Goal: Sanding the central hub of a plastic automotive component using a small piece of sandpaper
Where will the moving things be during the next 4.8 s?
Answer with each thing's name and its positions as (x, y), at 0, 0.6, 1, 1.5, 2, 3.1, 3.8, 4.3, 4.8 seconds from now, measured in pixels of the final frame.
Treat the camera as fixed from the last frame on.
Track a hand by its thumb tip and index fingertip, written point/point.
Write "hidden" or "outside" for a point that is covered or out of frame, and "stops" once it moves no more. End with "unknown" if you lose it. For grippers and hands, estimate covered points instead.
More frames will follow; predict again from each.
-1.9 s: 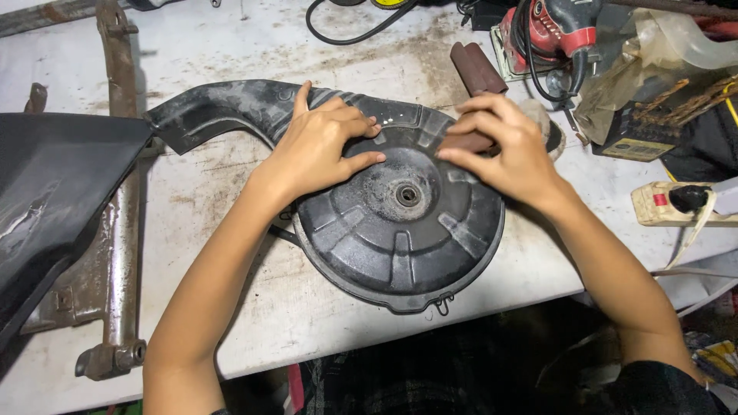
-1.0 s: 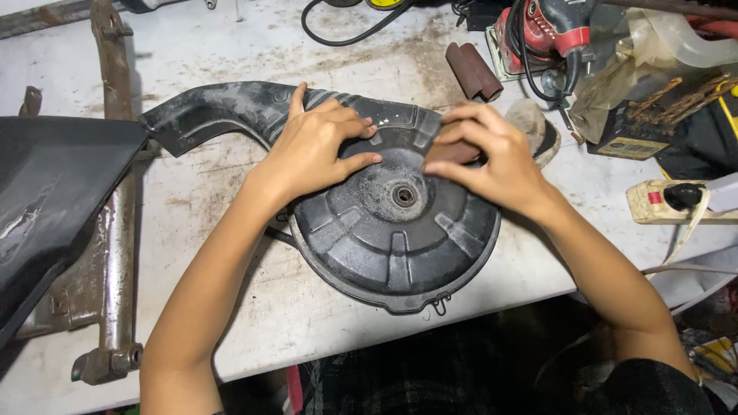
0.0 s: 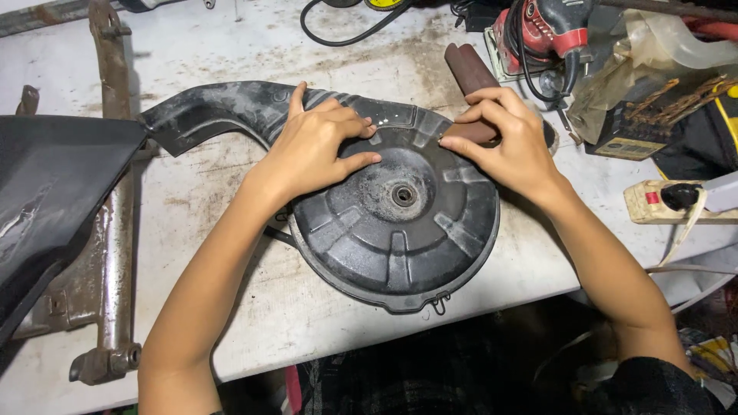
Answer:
folded brown sandpaper piece: (469, 134) (442, 163) (459, 140) (448, 155) (436, 170) (448, 153) (445, 158) (432, 178) (434, 178)
right hand: (447, 141)/(461, 120) (420, 184)/(430, 156) (440, 153)/(452, 131) (425, 173)/(438, 147) (412, 194)/(422, 162) (423, 170)/(435, 145) (421, 175)/(433, 149) (409, 202)/(418, 170) (410, 204)/(418, 172)

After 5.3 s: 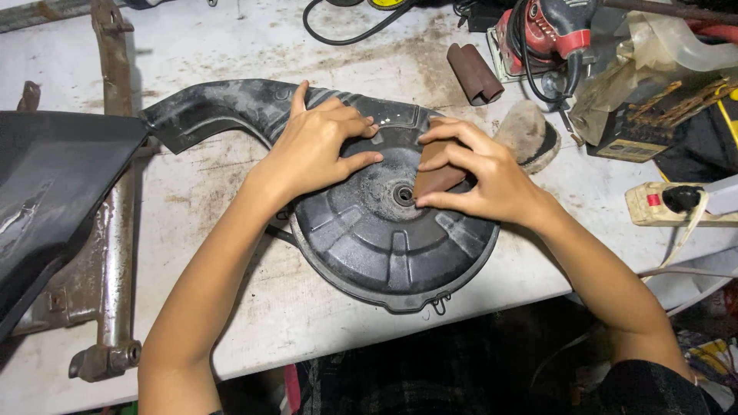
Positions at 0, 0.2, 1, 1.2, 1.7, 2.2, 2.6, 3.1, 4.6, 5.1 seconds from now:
folded brown sandpaper piece: (438, 174) (470, 133) (454, 149) (455, 148) (446, 161) (442, 163) (458, 143) (453, 152) (436, 181) (428, 191)
right hand: (412, 200)/(422, 169) (446, 140)/(461, 119) (429, 165)/(442, 139) (431, 165)/(444, 138) (421, 180)/(433, 152) (419, 183)/(431, 155) (436, 158)/(448, 135) (427, 169)/(442, 143) (411, 208)/(420, 176) (405, 218)/(413, 186)

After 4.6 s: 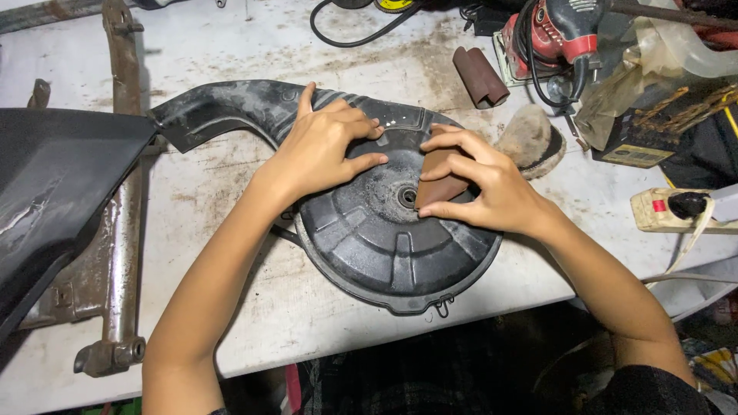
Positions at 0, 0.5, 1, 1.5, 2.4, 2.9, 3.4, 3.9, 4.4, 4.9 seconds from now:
folded brown sandpaper piece: (441, 183) (433, 193) (439, 182) (437, 186) (433, 192) (438, 188) (439, 184) (440, 173) (439, 170) (469, 134)
right hand: (416, 210)/(425, 178) (410, 220)/(418, 189) (413, 207)/(422, 177) (412, 212)/(420, 181) (410, 218)/(417, 188) (416, 214)/(423, 183) (414, 209)/(422, 181) (417, 199)/(424, 169) (417, 196)/(424, 166) (445, 143)/(459, 122)

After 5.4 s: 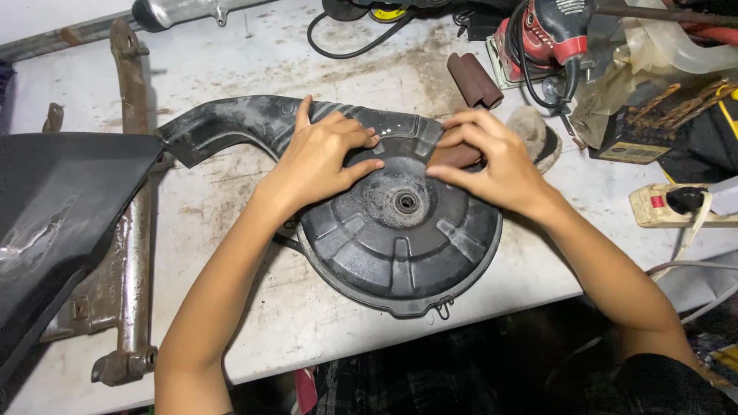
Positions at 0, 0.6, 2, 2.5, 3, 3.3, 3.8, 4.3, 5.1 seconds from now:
folded brown sandpaper piece: (454, 154) (472, 139) (467, 145) (465, 150) (464, 151) (453, 165) (461, 150) (465, 148) (431, 194)
right hand: (431, 171)/(442, 146) (452, 149)/(462, 129) (446, 156)/(458, 135) (444, 161)/(455, 140) (441, 163)/(452, 142) (431, 184)/(439, 159) (441, 164)/(450, 142) (442, 160)/(451, 139) (408, 218)/(414, 188)

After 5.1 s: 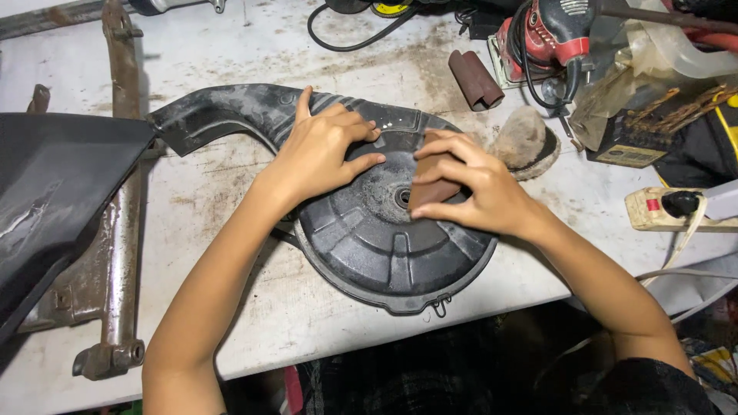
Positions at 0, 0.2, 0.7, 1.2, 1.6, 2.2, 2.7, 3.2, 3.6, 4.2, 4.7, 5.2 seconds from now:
folded brown sandpaper piece: (434, 187) (469, 140) (468, 142) (470, 138) (466, 141) (474, 137) (466, 144) (464, 148) (472, 141) (474, 141) (475, 138) (466, 144)
right hand: (409, 211)/(417, 181) (449, 150)/(460, 130) (447, 153)/(457, 132) (446, 148)/(460, 127) (444, 153)/(456, 131) (453, 144)/(464, 127) (444, 155)/(456, 135) (442, 159)/(455, 138) (450, 151)/(464, 130) (452, 150)/(466, 129) (453, 149)/(468, 130) (442, 155)/(455, 135)

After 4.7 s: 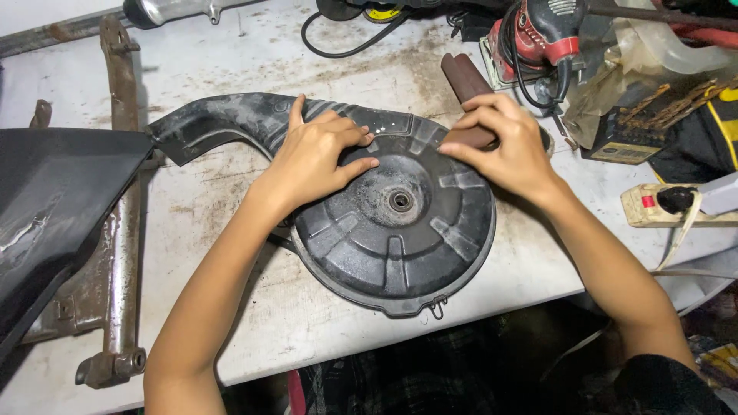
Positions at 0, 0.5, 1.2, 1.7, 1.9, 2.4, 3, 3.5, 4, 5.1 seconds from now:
folded brown sandpaper piece: (467, 137) (458, 143) (449, 231) (450, 239) (465, 210) (426, 252) (469, 197) (457, 216) (437, 241) (457, 201)
left hand: (371, 164)/(367, 146) (371, 162)/(366, 144) (400, 225)/(395, 190) (402, 270)/(400, 235) (392, 267)/(396, 230) (392, 265)/(395, 237) (397, 266)/(395, 235) stops
right hand: (446, 149)/(460, 130) (435, 155)/(447, 135) (426, 256)/(432, 228) (423, 265)/(433, 237) (441, 228)/(456, 198) (398, 277)/(407, 249) (447, 203)/(464, 183) (432, 228)/(449, 205) (414, 264)/(426, 239) (438, 210)/(453, 186)

